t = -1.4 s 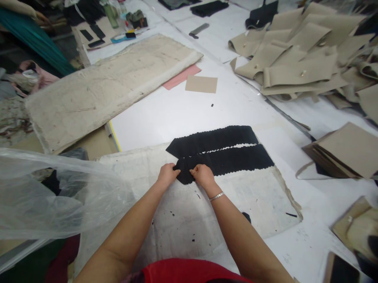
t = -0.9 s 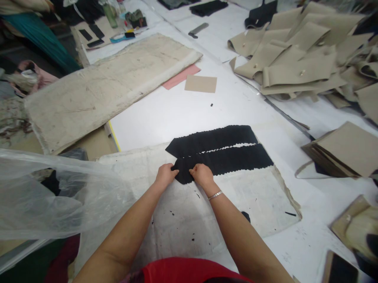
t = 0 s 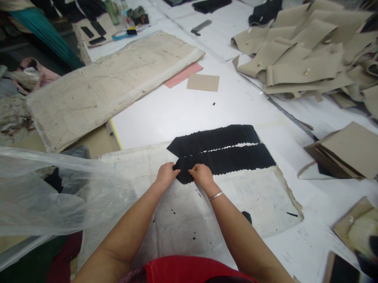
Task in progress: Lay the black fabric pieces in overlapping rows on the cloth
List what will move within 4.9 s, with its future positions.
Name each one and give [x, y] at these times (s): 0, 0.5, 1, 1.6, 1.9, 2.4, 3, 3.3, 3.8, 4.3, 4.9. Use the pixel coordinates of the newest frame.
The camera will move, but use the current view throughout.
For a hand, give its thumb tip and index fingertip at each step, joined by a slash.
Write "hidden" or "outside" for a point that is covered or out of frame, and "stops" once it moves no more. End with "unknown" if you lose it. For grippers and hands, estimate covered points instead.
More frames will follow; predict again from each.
left hand: [179, 170]/[175, 170] [178, 171]/[175, 172] [177, 171]/[175, 172] [177, 171]/[175, 171] [177, 171]/[176, 172] [173, 171]/[173, 170] stops
right hand: [190, 170]/[193, 173] [190, 171]/[193, 173] [189, 174]/[191, 175] [189, 175]/[191, 177] [189, 178]/[192, 178] [186, 178]/[190, 179] stops

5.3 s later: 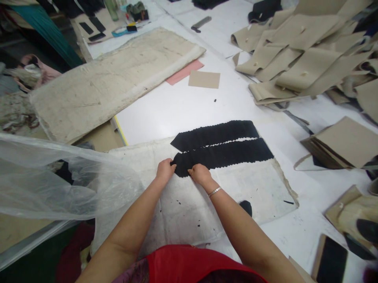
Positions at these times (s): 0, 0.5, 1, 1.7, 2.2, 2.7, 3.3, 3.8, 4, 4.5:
stack of black fabric pieces: [180, 164] [179, 164] [178, 164] [177, 165] [175, 165] stops
left hand: [175, 165]/[174, 163] [175, 166]/[172, 164] [174, 166]/[170, 166] [173, 166]/[170, 165] [172, 167]/[169, 166] [171, 167]/[168, 166] [171, 167]/[169, 167] [171, 167]/[169, 166] [170, 167]/[167, 167] [169, 168]/[166, 165]
right hand: [189, 170]/[192, 174] [187, 167]/[190, 170] [187, 167]/[190, 170] [187, 167]/[190, 169] [184, 167]/[187, 169] [184, 167]/[187, 168] [184, 167]/[187, 169] [180, 166]/[184, 168] stops

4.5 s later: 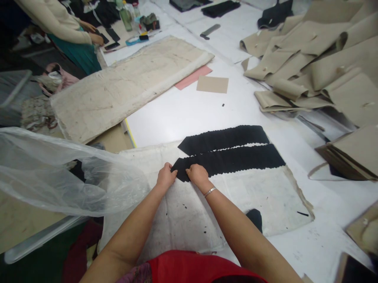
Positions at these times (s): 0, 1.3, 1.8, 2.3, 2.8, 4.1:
stack of black fabric pieces: [255, 219] [255, 219] [255, 219] [251, 225] [248, 229] outside
left hand: [176, 171]/[173, 169] [179, 173]/[182, 169] [176, 170]/[177, 164] [197, 226]/[200, 219] [235, 261]/[231, 249] outside
right hand: [187, 170]/[191, 173] [187, 170]/[191, 172] [222, 205]/[221, 211] [268, 248]/[275, 244] [261, 249]/[261, 252] outside

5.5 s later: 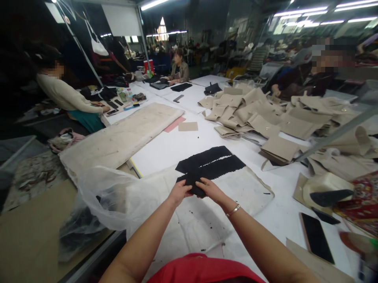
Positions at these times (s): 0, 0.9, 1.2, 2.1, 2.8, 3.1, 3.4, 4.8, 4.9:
stack of black fabric pieces: [192, 185] [181, 179] [176, 170] [177, 163] stops
left hand: [194, 187]/[193, 183] [182, 182]/[181, 180] [178, 175]/[177, 174] [177, 166]/[176, 164] [174, 168]/[174, 167] stops
right hand: [196, 183]/[196, 185] [183, 181]/[186, 184] [179, 174]/[182, 175] [179, 164]/[180, 162] [180, 164]/[183, 165] [183, 161]/[184, 162] [186, 161]/[185, 162] [186, 169]/[183, 168] [186, 169]/[183, 169]

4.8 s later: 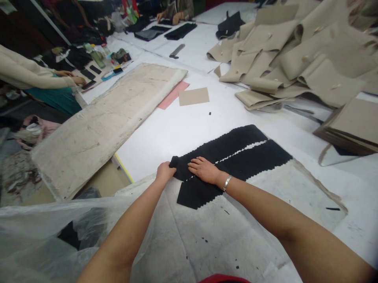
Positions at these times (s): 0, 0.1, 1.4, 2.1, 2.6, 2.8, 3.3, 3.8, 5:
stack of black fabric pieces: [177, 166] [176, 166] [175, 167] [174, 167] [172, 167] [172, 168] [171, 168] [170, 169] [167, 170]
left hand: [174, 169]/[174, 169] [174, 170]/[173, 169] [172, 171]/[171, 169] [171, 171]/[170, 170] [170, 171]/[169, 170] [170, 172]/[169, 171] [170, 172]/[169, 172] [169, 173]/[166, 172] [164, 175]/[164, 173]
right hand: [194, 172]/[189, 170] [193, 172]/[189, 170] [192, 172]/[185, 170] [188, 172]/[182, 170] [188, 173]/[182, 171] [187, 172]/[182, 171] [188, 173]/[180, 171] [187, 173]/[180, 172] [185, 175]/[178, 174]

